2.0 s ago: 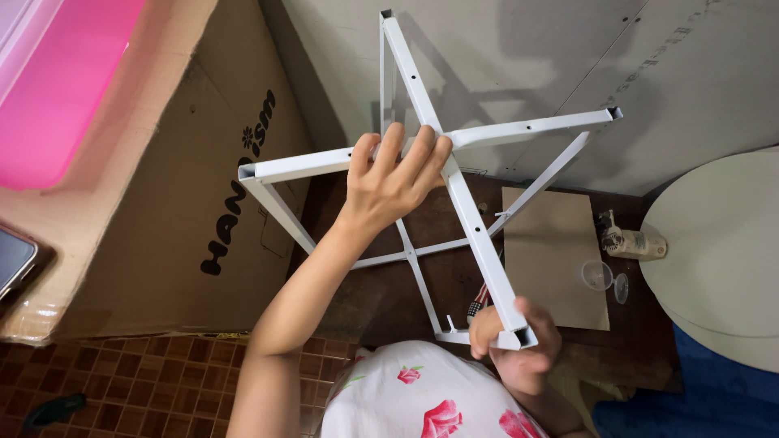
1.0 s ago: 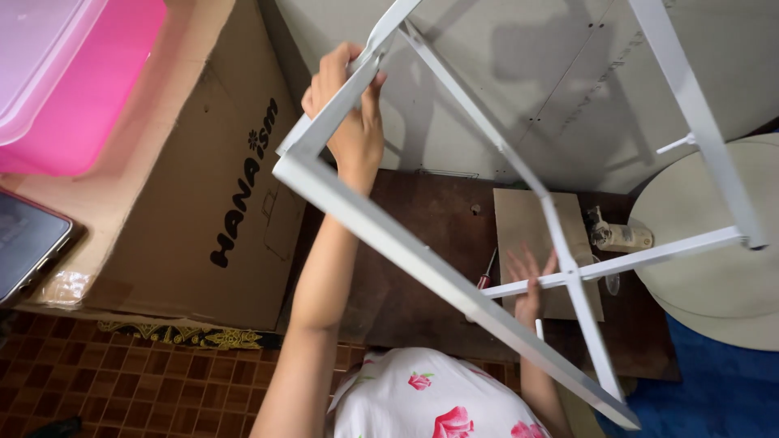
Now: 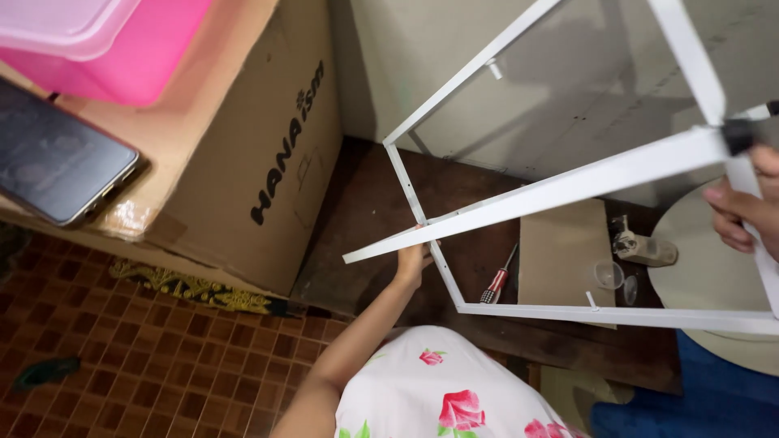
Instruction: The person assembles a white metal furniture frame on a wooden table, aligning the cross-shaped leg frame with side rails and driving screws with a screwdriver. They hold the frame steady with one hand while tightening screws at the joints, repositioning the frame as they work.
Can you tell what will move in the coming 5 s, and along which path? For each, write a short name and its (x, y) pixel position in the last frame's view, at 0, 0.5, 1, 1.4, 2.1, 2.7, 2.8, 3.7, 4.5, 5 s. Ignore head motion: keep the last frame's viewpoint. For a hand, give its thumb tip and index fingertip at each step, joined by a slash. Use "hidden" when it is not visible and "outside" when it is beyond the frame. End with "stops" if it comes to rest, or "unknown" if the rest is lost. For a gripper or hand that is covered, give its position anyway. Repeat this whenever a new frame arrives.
white metal cross frame: (554, 195) (484, 184) (470, 195) (462, 192) (422, 194) (376, 204) (375, 201) (388, 211) (433, 186) (456, 177)
right hand: (705, 195)/(709, 157) (546, 165)/(547, 100) (588, 175)/(544, 136) (555, 319)/(538, 296) (515, 318)/(515, 298) (561, 283)/(549, 267) (585, 250)/(581, 246) (617, 269)/(627, 272) (443, 232)/(441, 228) (431, 229)/(428, 226)

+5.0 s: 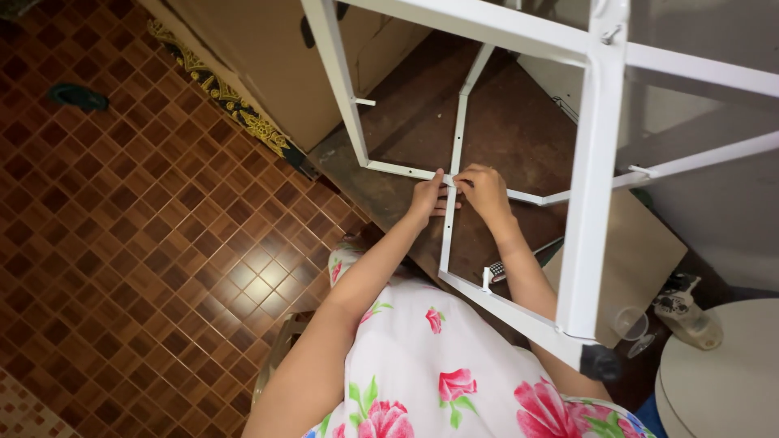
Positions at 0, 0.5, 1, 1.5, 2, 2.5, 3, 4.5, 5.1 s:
white metal cross frame: (517, 140) (529, 141) (548, 145) (543, 143) (532, 139) (538, 138) (523, 138) (561, 139) (552, 142)

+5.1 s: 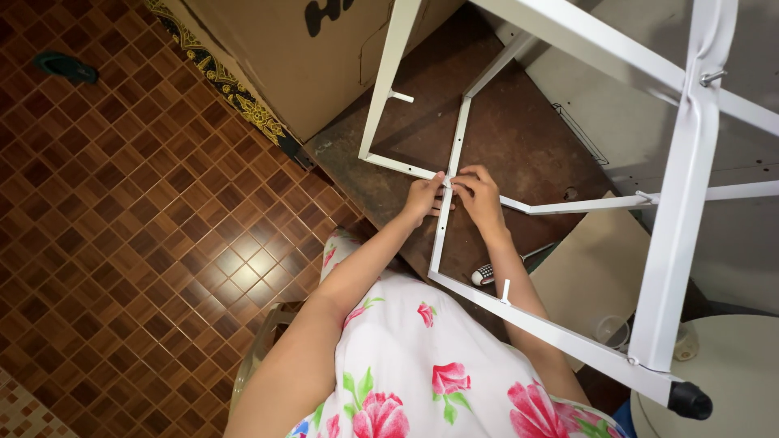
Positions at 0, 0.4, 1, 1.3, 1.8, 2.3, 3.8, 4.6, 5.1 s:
white metal cross frame: (554, 152) (553, 154) (552, 154) (552, 154) (549, 152) (551, 154) (544, 155) (541, 151) (538, 149)
left hand: (441, 172)/(449, 187) (440, 172)/(451, 187) (441, 173)/(449, 186) (441, 172)/(449, 186) (440, 173)/(450, 185) (441, 171)/(451, 185) (452, 184)/(450, 189) (444, 178)/(448, 186) (449, 183)/(448, 188)
right hand: (455, 186)/(454, 178) (457, 187)/(455, 177) (452, 188)/(460, 182) (454, 187)/(457, 180) (462, 180)/(461, 176) (473, 186)/(464, 183) (657, 225)/(637, 236) (470, 206)/(461, 188) (505, 201)/(504, 183)

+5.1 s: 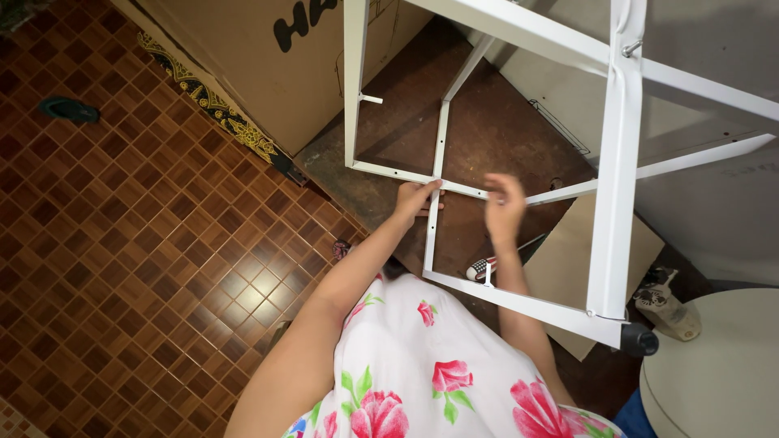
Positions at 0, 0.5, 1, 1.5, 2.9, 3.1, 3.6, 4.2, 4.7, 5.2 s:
white metal cross frame: (521, 140) (516, 136) (569, 157) (606, 173) (557, 81) (555, 103) (571, 127) (558, 122) (570, 120) (563, 119)
stars-and-stripes screwdriver: (489, 265) (489, 265) (489, 265) (489, 265) (489, 265) (489, 265) (489, 265) (489, 265) (489, 265) (491, 288)
left hand: (438, 181)/(438, 188) (440, 182)/(437, 186) (426, 145)/(418, 149) (489, 5)/outside outside (618, 10)/(593, 4) (630, 33)/(576, 43) (623, 23)/(602, 21) (612, 23)/(588, 29) (613, 20)/(582, 31)
right hand: (492, 193)/(489, 176) (688, 135)/(727, 98) outside (643, 269)/(655, 265) (540, 257)/(548, 240) (560, 254)/(568, 236) (733, 137)/(755, 130) (649, 26)/(661, 5) (492, 258)/(491, 244) (486, 292)/(469, 276)

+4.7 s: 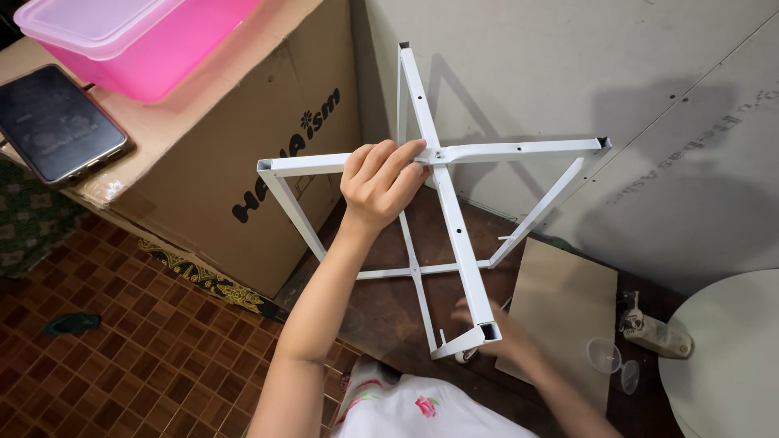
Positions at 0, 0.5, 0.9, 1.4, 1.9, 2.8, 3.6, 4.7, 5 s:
stars-and-stripes screwdriver: (466, 353) (476, 355) (479, 318) (656, 148) (573, 97) (510, 41) (496, 17) (467, 33) (468, 26)
right hand: (467, 326)/(461, 313) (480, 361)/(458, 351) (486, 326)/(476, 314) (725, 167)/(772, 124) (636, 108)/(675, 60) (547, 48)/outside outside outside outside

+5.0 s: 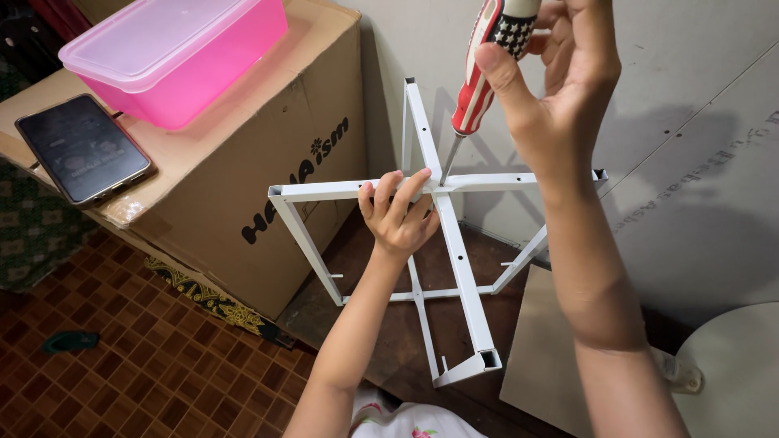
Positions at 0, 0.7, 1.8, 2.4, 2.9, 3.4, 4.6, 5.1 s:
right hand: (489, 45)/(522, 0) (498, 44)/outside (477, 41)/outside (491, 49)/outside (501, 46)/outside (504, 25)/(502, 19) (507, 25)/(509, 34) (506, 29)/(510, 27)

